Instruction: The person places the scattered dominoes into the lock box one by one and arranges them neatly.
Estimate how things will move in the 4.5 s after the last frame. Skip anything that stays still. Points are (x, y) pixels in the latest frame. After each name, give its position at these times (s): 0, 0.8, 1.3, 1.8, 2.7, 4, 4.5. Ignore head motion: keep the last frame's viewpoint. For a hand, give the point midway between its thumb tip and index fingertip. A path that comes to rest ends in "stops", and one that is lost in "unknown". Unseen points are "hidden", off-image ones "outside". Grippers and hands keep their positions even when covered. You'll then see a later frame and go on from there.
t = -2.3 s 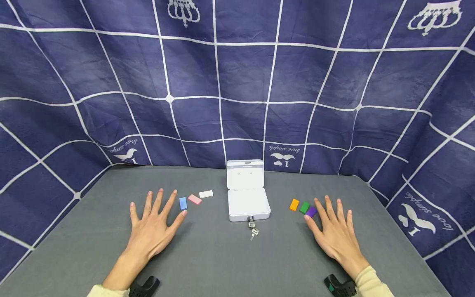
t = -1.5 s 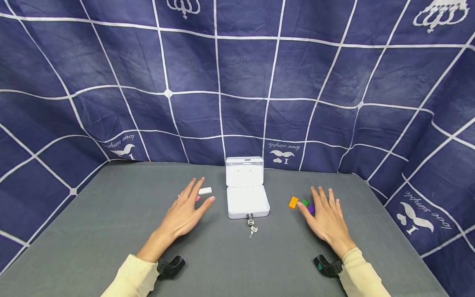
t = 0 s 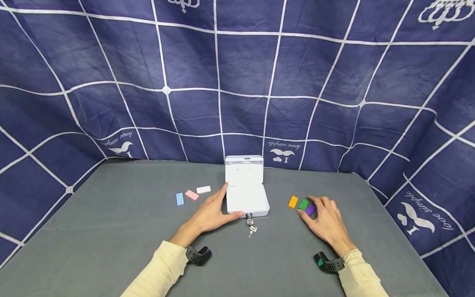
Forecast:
purple domino: (310, 210) (310, 210) (309, 208) (309, 205) (308, 203) (289, 192) (275, 188)
right hand: (304, 207) (304, 207) (308, 210) (308, 208) (307, 205) (287, 193) (273, 190)

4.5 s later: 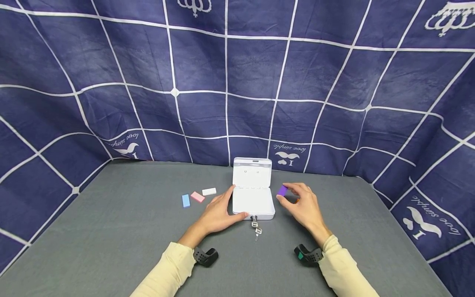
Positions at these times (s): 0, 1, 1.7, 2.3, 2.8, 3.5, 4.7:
purple domino: (282, 191) (256, 193) (246, 196) (237, 201) (236, 203) stops
right hand: (280, 192) (252, 195) (242, 199) (232, 204) (231, 206) (232, 206) (240, 199)

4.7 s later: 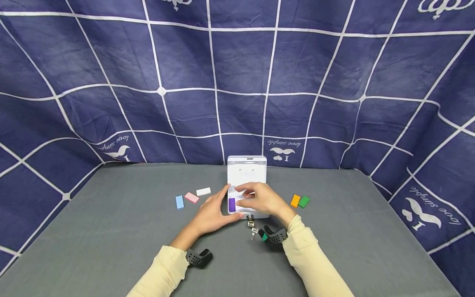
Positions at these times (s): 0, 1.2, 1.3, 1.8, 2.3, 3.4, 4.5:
right hand: (234, 198) (274, 184) (276, 184) (284, 188) (289, 194) (292, 205) (290, 197)

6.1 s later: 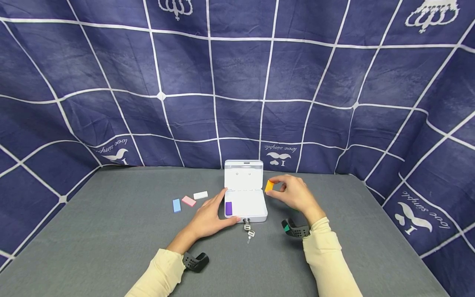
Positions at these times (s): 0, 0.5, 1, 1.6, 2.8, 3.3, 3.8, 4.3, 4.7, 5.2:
orange domino: (269, 187) (260, 189) (254, 192) (245, 198) (236, 204) (236, 206) stops
right hand: (267, 189) (257, 191) (250, 195) (242, 200) (232, 207) stops

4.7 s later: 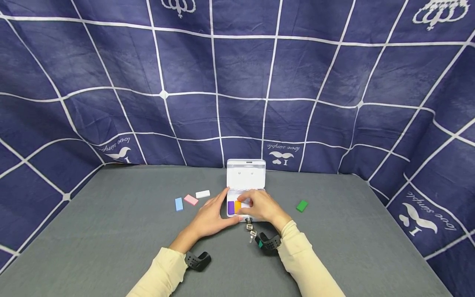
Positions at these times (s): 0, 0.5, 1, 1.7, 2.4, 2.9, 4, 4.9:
right hand: (235, 209) (235, 209) (236, 208) (241, 206) (262, 196) (276, 194) (296, 204) (297, 206)

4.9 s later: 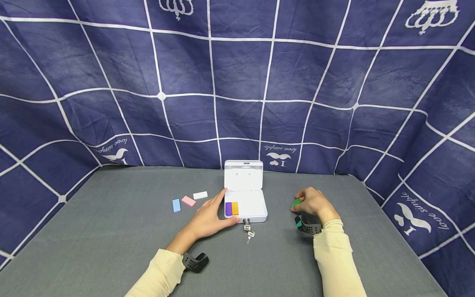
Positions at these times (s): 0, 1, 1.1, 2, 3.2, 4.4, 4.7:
green domino: (297, 203) (282, 193) (281, 192) (266, 191) (252, 197) (242, 206) (241, 207)
right hand: (294, 207) (278, 194) (277, 193) (263, 193) (247, 200) (238, 210) (238, 211)

